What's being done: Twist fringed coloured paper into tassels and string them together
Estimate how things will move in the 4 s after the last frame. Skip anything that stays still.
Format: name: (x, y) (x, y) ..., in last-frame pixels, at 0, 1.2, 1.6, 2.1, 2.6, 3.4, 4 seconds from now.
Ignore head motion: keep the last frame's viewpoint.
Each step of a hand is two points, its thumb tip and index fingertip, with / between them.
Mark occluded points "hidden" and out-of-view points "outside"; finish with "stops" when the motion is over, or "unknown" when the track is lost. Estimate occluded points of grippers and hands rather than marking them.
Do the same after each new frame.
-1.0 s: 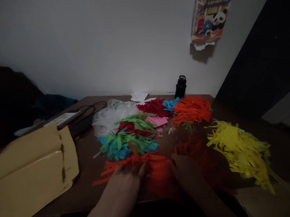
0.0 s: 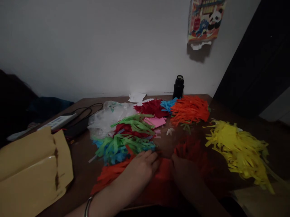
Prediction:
orange fringed paper: (164, 172) (159, 178) (159, 175) (154, 174) (157, 178) (162, 172) (160, 173)
left hand: (159, 166)/(163, 165) (149, 183)/(151, 184) (145, 170)/(149, 173) (145, 167)/(148, 165) (155, 176)/(151, 182) (150, 170)/(151, 169) (156, 172)/(154, 178)
right hand: (174, 160)/(173, 165) (174, 179)/(166, 179) (173, 163)/(172, 167) (162, 170)/(161, 177) (160, 171)/(159, 177) (177, 165)/(175, 167) (165, 169)/(162, 173)

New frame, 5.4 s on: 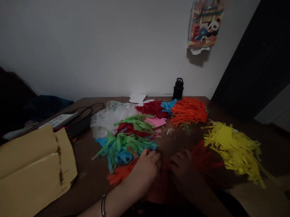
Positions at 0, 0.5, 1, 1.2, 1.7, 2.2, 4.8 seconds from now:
orange fringed paper: (165, 167) (171, 156) (169, 151) (168, 138) (193, 95) (154, 208) hidden
orange fringed paper: hidden hidden hidden (173, 170) (164, 156) (157, 161) (157, 161)
left hand: (160, 164)/(159, 169) (166, 184)/(176, 173) (164, 189)/(179, 176) (166, 192)/(178, 177) (166, 185)/(173, 171) (151, 214)/(163, 214) (126, 139)/(126, 141)
right hand: (170, 166)/(167, 168) (183, 148)/(178, 147) (177, 145)/(172, 145) (173, 128)/(171, 131) (208, 81)/(203, 83) outside unknown

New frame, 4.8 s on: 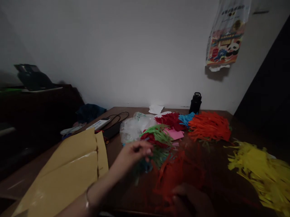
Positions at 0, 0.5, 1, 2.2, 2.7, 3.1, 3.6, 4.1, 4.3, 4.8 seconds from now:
orange fringed paper: hidden (168, 200) (169, 204) (168, 204) (166, 208) (161, 205) (137, 120) (140, 121) stops
orange fringed paper: (181, 172) (181, 172) (181, 172) (181, 172) (181, 172) (181, 172) (179, 177) (180, 188) (186, 181) (189, 182)
left hand: (153, 147)/(151, 149) (166, 199)/(164, 194) (164, 202)/(166, 205) (165, 204)/(164, 204) (162, 204)/(162, 210) unknown

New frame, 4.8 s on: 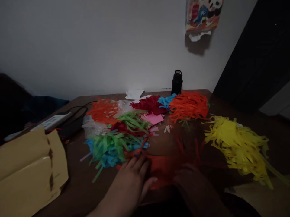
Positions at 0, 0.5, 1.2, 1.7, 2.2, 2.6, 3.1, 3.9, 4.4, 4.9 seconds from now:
orange fringed paper: (163, 169) (165, 168) (163, 167) (163, 167) (164, 174) (160, 172) (158, 172) (162, 182) (160, 183) (161, 197)
left hand: (151, 178)/(150, 162) (155, 183)/(163, 173) (144, 166)/(152, 162) (156, 172)/(159, 168) (153, 185)/(158, 187) (145, 171)/(146, 176) (150, 180)/(154, 180) (148, 183)/(150, 190) (153, 196)/(155, 194) (145, 198)/(151, 207)
right hand: (182, 181)/(173, 185) (179, 171)/(173, 176) (174, 155)/(170, 155) (169, 174)/(167, 180) (175, 174)/(172, 181) (174, 160)/(176, 168) (167, 175)/(164, 182) (178, 175)/(174, 181) (168, 187)/(164, 188) (175, 187)/(173, 198)

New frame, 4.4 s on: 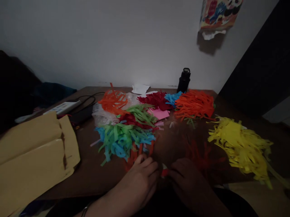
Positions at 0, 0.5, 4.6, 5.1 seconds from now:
orange fringed paper: (165, 172) (166, 184) hidden hidden
left hand: (158, 183)/(160, 181) (152, 183)/(157, 192) (129, 103)/(128, 99) (128, 106)/(128, 106)
right hand: (172, 176)/(169, 177) (179, 177)/(176, 186) unknown

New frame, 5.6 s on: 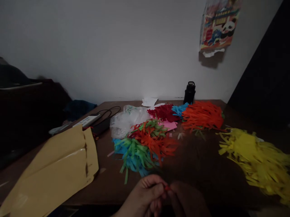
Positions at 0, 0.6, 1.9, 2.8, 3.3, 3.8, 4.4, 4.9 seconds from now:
orange fringed paper: (167, 189) (165, 196) (164, 197) (159, 196) hidden hidden hidden hidden
yellow fringed paper stack: (256, 159) (256, 159) (256, 159) (256, 159) (256, 159) (254, 152) (256, 154) (253, 154)
left hand: (164, 183)/(164, 187) (162, 193)/(162, 195) (162, 198)/(161, 200) unknown

